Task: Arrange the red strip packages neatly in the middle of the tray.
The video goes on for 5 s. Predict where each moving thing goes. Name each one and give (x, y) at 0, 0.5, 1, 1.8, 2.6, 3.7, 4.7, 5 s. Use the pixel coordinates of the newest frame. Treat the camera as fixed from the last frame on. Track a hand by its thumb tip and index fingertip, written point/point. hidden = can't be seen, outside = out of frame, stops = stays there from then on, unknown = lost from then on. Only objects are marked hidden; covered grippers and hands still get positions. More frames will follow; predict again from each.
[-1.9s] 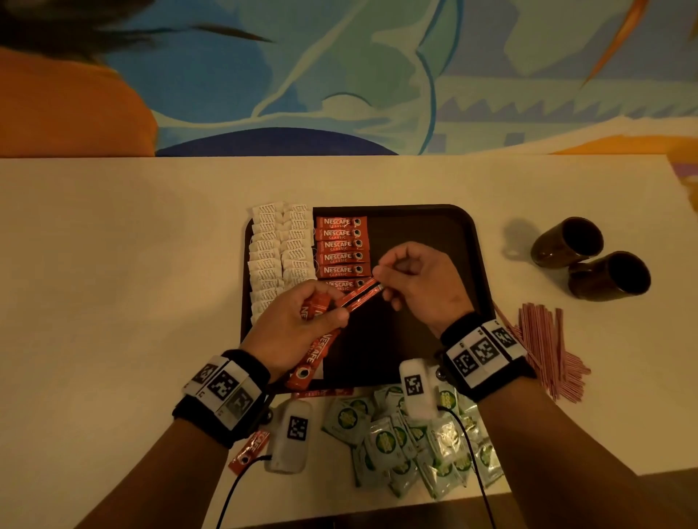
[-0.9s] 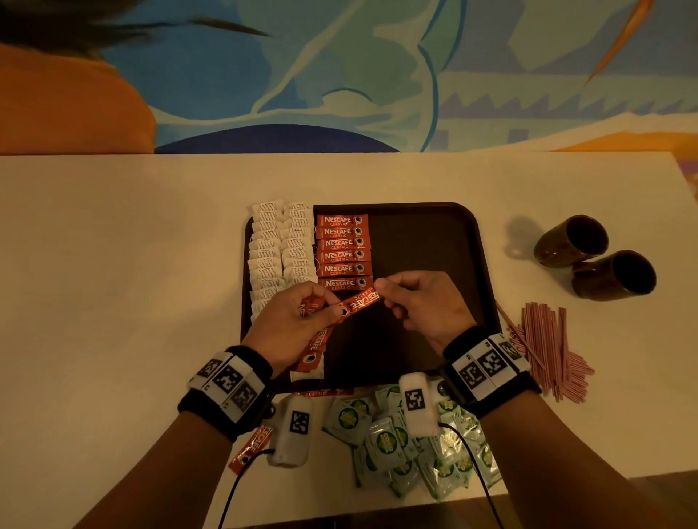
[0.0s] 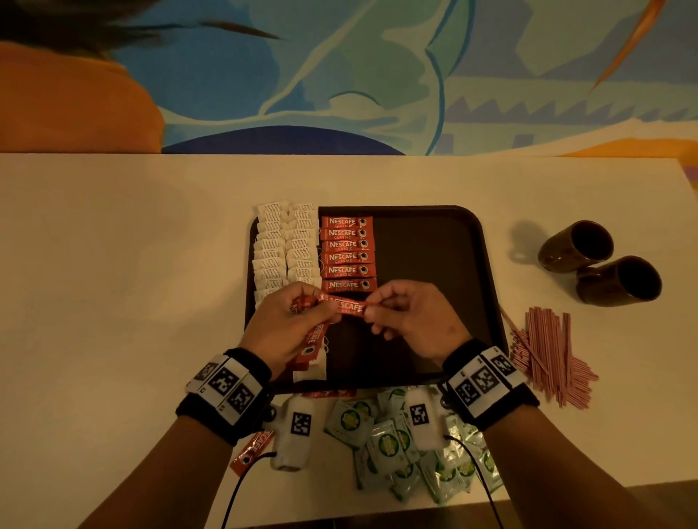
bunch of red Nescafe sticks: (311, 336) (317, 349) (329, 358) (329, 351) (294, 299) (322, 325) (330, 336) (315, 345)
left hand: (337, 303)/(330, 302) (338, 317)/(337, 308) (345, 335)/(346, 303) (341, 325)/(346, 294) (313, 292)/(313, 283) (337, 323)/(345, 305) (343, 311)/(347, 289) (318, 304)/(331, 296)
right hand: (367, 313)/(368, 306) (362, 299)/(376, 296) (365, 317)/(347, 300) (358, 315)/(347, 296) (363, 316)/(364, 309) (367, 313)/(361, 304) (353, 317)/(349, 310) (373, 312)/(366, 310)

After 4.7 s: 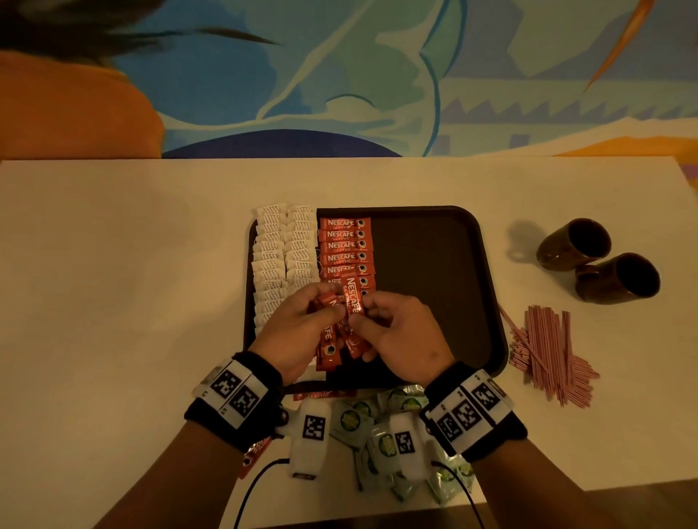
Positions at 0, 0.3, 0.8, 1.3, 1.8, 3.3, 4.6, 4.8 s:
bunch of red Nescafe sticks: (328, 336) (313, 345) (309, 318) (308, 325) hidden (331, 348) (308, 380) (311, 385)
red Nescafe stick: (353, 305) (349, 308) (354, 311) (351, 326) (348, 326) hidden (346, 320) (346, 320)
red Nescafe stick: hidden hidden hidden hidden hidden (335, 316) (350, 336) (353, 337)
left hand: (342, 310)/(346, 289) (317, 304)/(330, 296) (341, 301)/(337, 317) (326, 321)/(333, 319) (337, 350)/(350, 323) (341, 322)/(337, 293) (328, 323)/(331, 328) (328, 330)/(330, 338)
right hand: (351, 317)/(347, 309) (371, 311)/(364, 309) (372, 317)/(373, 317) (370, 320)/(382, 315) (374, 337)/(362, 324) (344, 350)/(351, 318) (369, 352)/(373, 316) (383, 345)/(389, 314)

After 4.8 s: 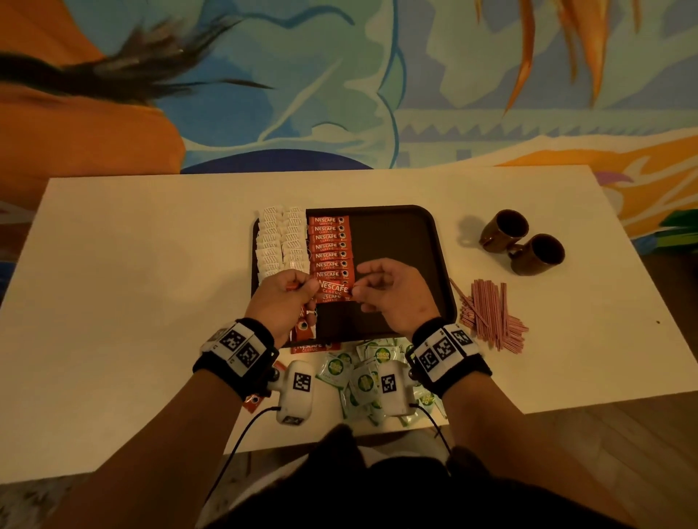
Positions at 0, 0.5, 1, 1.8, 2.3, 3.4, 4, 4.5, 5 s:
bunch of red Nescafe sticks: (304, 323) (289, 334) (280, 351) (278, 353) (292, 339) (302, 326) (289, 335) (285, 343) (283, 348)
red Nescafe stick: (334, 288) (343, 303) (336, 310) (332, 304) (331, 302) hidden (334, 301) stops
red Nescafe stick: hidden hidden hidden hidden hidden (333, 297) (346, 318) (336, 315) (335, 314)
left hand: (315, 284)/(317, 290) (296, 297)/(303, 296) (286, 317)/(294, 313) (283, 317)/(292, 312) (293, 313)/(302, 300) (319, 292)/(323, 291) (298, 304)/(307, 299) (295, 309)/(305, 305) (294, 313)/(303, 307)
right hand: (354, 292)/(358, 272) (362, 305)/(368, 296) (348, 311)/(360, 300) (341, 308)/(348, 299) (336, 291)/(343, 291) (349, 298)/(351, 292) (361, 316)/(365, 310) (349, 312)/(364, 303) (345, 312)/(364, 303)

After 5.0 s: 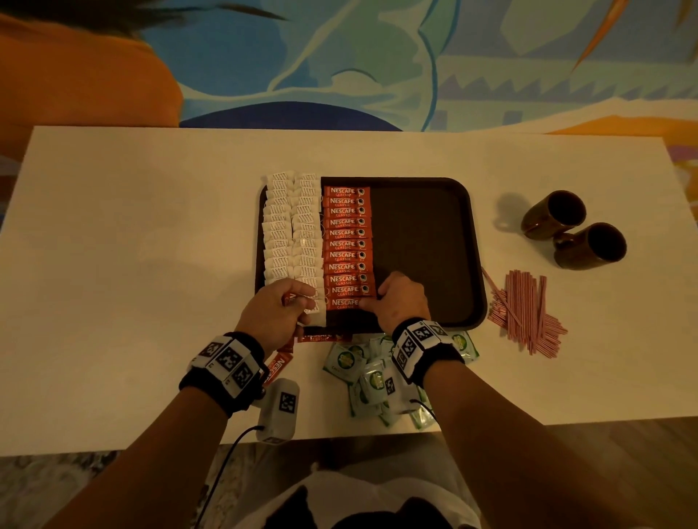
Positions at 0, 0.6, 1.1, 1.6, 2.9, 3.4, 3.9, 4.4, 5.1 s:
bunch of red Nescafe sticks: (288, 340) (319, 315) hidden hidden hidden hidden hidden hidden hidden
red Nescafe stick: hidden (323, 281) (342, 292) (349, 302) (347, 314) stops
red Nescafe stick: hidden hidden hidden hidden (286, 341) (323, 303) (333, 295) (358, 320) (352, 324)
left hand: (302, 301)/(313, 296) (326, 283)/(330, 259) (328, 282)/(331, 275) (332, 299)/(332, 295) (294, 299)/(308, 291) (317, 283)/(322, 269) (318, 290)/(318, 283) (328, 312)/(331, 305) (335, 329)/(344, 323)
right hand: (359, 300)/(382, 291) (327, 311)/(338, 300) (362, 299)/(363, 297) (371, 304)/(370, 297) (355, 305)/(381, 297) (334, 324)/(334, 313) (353, 302)/(357, 292) (382, 316)/(384, 315) (361, 314)/(386, 317)

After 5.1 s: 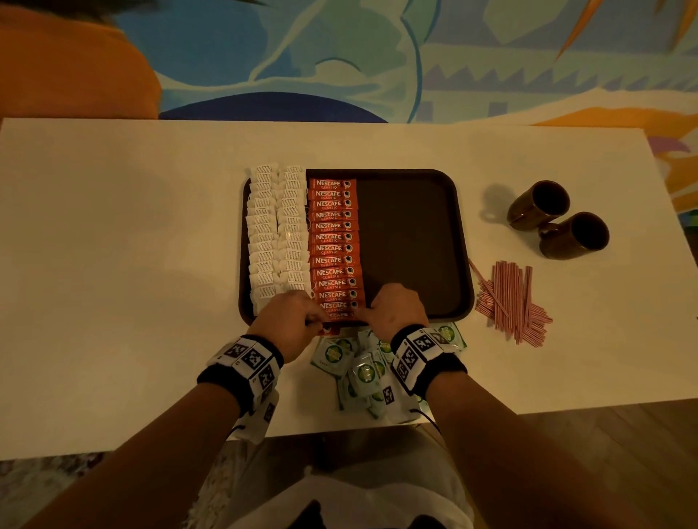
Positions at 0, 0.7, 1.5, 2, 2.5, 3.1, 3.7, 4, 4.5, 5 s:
red Nescafe stick: (327, 332) (327, 332) (327, 332) (327, 332) (327, 332) (327, 332) (259, 346) (258, 350) (248, 361) (252, 322)
red Nescafe stick: (263, 359) (263, 359) (263, 359) (263, 359) (263, 359) (263, 359) (235, 376) (241, 365) (225, 361) (220, 356)
left hand: (322, 322)/(331, 317) (321, 312)/(328, 300) (318, 301)/(324, 279) (318, 297)/(326, 268) (328, 312)/(327, 273) (296, 300)/(292, 266) (258, 352)/(246, 352) (267, 351)/(251, 358) (243, 355)/(235, 350) (233, 353)/(228, 342)
right hand: (348, 307)/(374, 310) (353, 309)/(350, 300) (356, 291)/(351, 263) (353, 292)/(347, 259) (350, 308)/(347, 266) (328, 311)/(324, 277) (298, 337)/(302, 337) (300, 355)/(299, 345) (290, 350)/(287, 342) (294, 317)/(294, 313)

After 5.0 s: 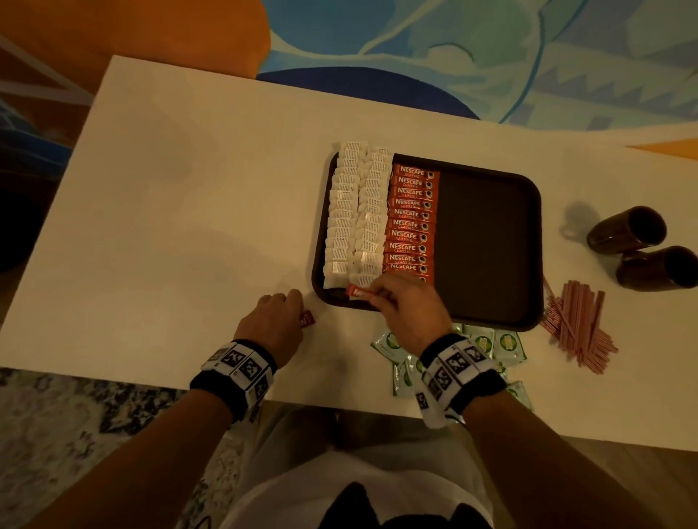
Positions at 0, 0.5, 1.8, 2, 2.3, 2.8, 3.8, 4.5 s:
red Nescafe stick: (364, 292) (409, 270) (415, 293) (415, 287) (416, 280) (422, 269) (418, 259) (419, 259)
red Nescafe stick: (305, 320) (321, 317) (409, 297) (409, 289) hidden hidden hidden hidden
left hand: (300, 319)/(297, 308) (322, 316)/(312, 302) (389, 294)/(390, 288) (390, 281)/(393, 277) (394, 272)/(398, 266) (400, 283)/(407, 257) stops
right hand: (369, 297)/(369, 292) (412, 274)/(412, 269) (428, 295)/(428, 287) (431, 288)/(429, 285) (429, 286)/(439, 284) (434, 276)/(438, 269) (432, 264)/(426, 249) (436, 258)/(442, 247)

